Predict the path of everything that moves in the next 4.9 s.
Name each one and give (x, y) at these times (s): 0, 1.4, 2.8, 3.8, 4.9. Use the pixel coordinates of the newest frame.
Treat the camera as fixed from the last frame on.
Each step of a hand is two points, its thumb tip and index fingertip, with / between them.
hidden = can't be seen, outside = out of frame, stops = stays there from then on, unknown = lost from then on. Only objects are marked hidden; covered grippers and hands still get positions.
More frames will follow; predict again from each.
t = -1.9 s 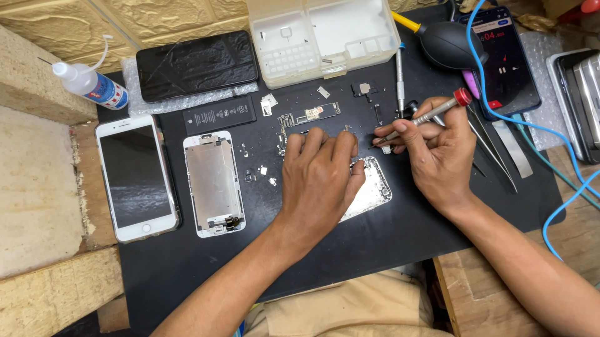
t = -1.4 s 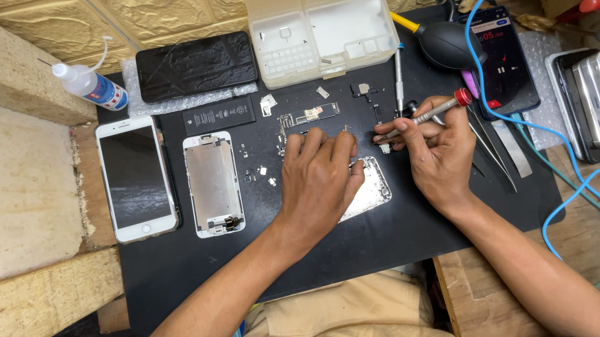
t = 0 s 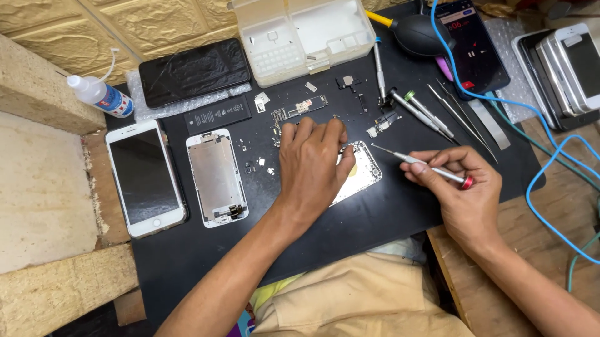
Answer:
silver precision screwdriver with red cap: (427, 167) (405, 179) (400, 167) stops
left hand: (346, 145)/(340, 143) (345, 148)/(343, 148) (349, 146)/(349, 141) stops
right hand: (416, 167)/(433, 169) (392, 169)/(403, 180) (390, 162)/(404, 165) stops

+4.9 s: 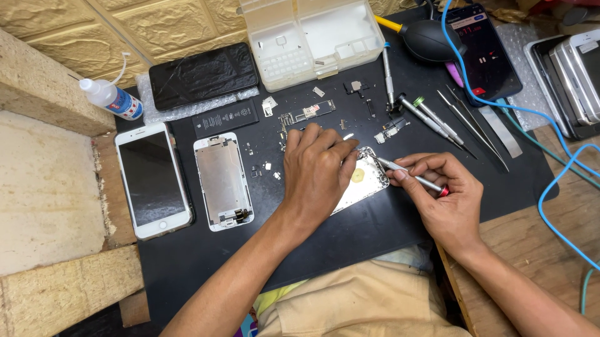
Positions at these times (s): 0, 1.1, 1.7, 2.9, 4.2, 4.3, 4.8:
silver precision screwdriver with red cap: (410, 174) (414, 184) (412, 183) (400, 185) (393, 187) stops
right hand: (397, 169)/(411, 174) (399, 177)/(413, 186) (401, 175)/(412, 185) (392, 185)/(394, 176) (386, 190)/(393, 187) (391, 189)/(396, 189) (381, 190)/(392, 183)

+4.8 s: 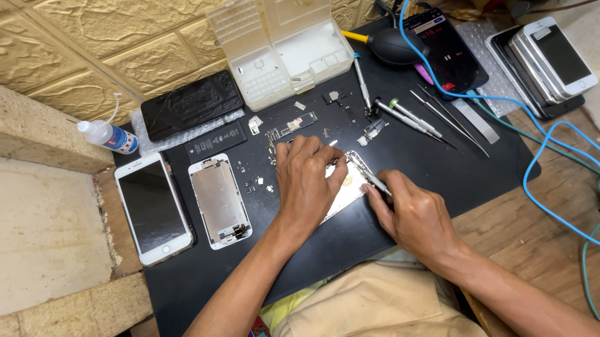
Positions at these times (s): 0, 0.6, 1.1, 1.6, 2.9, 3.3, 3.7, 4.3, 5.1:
silver precision screwdriver with red cap: (377, 183) (381, 183) (381, 183) (380, 183) (394, 162) (386, 167) (386, 167) (382, 154) (384, 152)
left hand: (340, 158)/(339, 160) (341, 158)/(341, 160) (340, 158)/(340, 160) (341, 158)/(340, 160) (330, 157)/(336, 152) (333, 158)/(338, 154) (333, 161)/(338, 153) (331, 166)/(334, 154) (327, 168)/(316, 148)
right hand: (368, 189)/(378, 181) (371, 184)/(382, 183) (372, 182)/(383, 184) (370, 183)/(381, 183) (384, 160)/(381, 152) (372, 165)/(368, 159) (370, 165)/(365, 160) (368, 152)/(364, 146) (368, 155)/(367, 149)

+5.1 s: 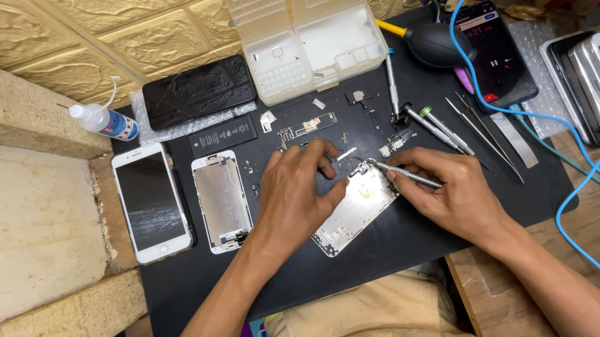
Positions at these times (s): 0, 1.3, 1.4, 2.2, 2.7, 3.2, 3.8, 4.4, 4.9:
silver precision screwdriver with red cap: (411, 174) (411, 174) (417, 175) (413, 189) (419, 190) (425, 190) (438, 188) (428, 177) (429, 185)
left hand: (343, 183)/(334, 161) (327, 165)/(329, 163) (332, 169)/(337, 168) (348, 178)/(347, 181) (343, 162)/(341, 161) (336, 152)/(336, 158) (336, 168)/(332, 172) (321, 155)/(319, 161) (311, 153)/(307, 157)
right hand: (391, 175)/(391, 168) (396, 173)/(396, 164) (400, 175)/(400, 169) (396, 195)/(396, 190) (399, 192)/(401, 188) (402, 193)/(401, 188) (407, 189)/(407, 185) (414, 178)/(412, 167) (390, 181)/(353, 154)

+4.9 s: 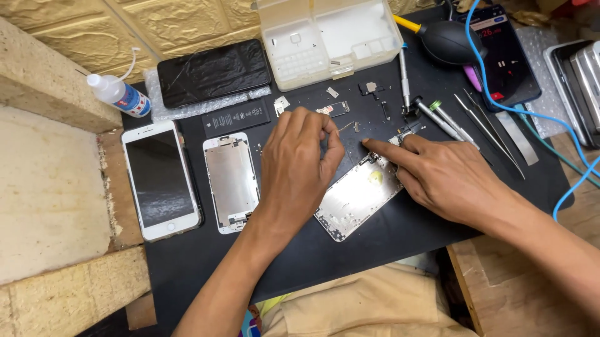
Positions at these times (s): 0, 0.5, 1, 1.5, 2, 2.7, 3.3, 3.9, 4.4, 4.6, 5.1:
silver precision screwdriver with red cap: (439, 167) (446, 172) (453, 176) (430, 148) (421, 173) (409, 205) stops
left hand: (332, 132)/(328, 135) (333, 136)/(330, 138) (337, 137)/(335, 144) (337, 133)/(337, 136) (343, 164)/(338, 167) (337, 165)/(331, 171) (340, 168)/(333, 175) stops
right hand: (402, 168)/(368, 139) (404, 159)/(370, 139) (454, 181)/(445, 170) (410, 182)/(409, 170) (364, 167)/(367, 164) (356, 166)/(358, 157) (354, 164)/(359, 158) (359, 162)/(357, 155) (362, 171)/(362, 163) (358, 171)/(362, 165) (362, 171)/(367, 167)

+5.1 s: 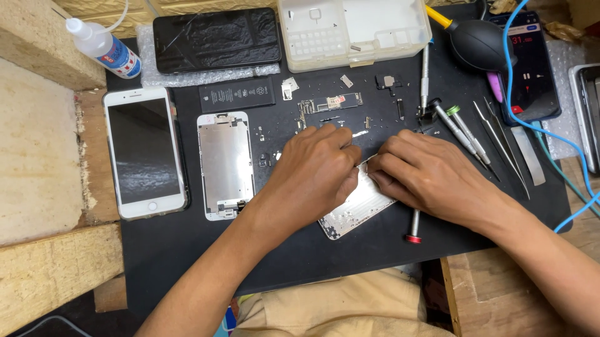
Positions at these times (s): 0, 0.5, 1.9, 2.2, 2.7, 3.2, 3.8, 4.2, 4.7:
left hand: (347, 167)/(338, 175) (374, 173)/(367, 171) (354, 151)/(349, 162) (355, 157)/(350, 166) (353, 163)/(352, 172) (361, 164)/(357, 168) (359, 166)/(355, 160) (357, 168)/(354, 159) (357, 172)/(354, 161)
right hand: (370, 172)/(377, 169) (380, 173)/(385, 169) (376, 167)/(386, 168) (371, 168)/(379, 164) (369, 166)/(376, 162) (374, 166)/(374, 152) (373, 169)/(371, 157) (372, 163)/(369, 153) (369, 155)/(382, 163)

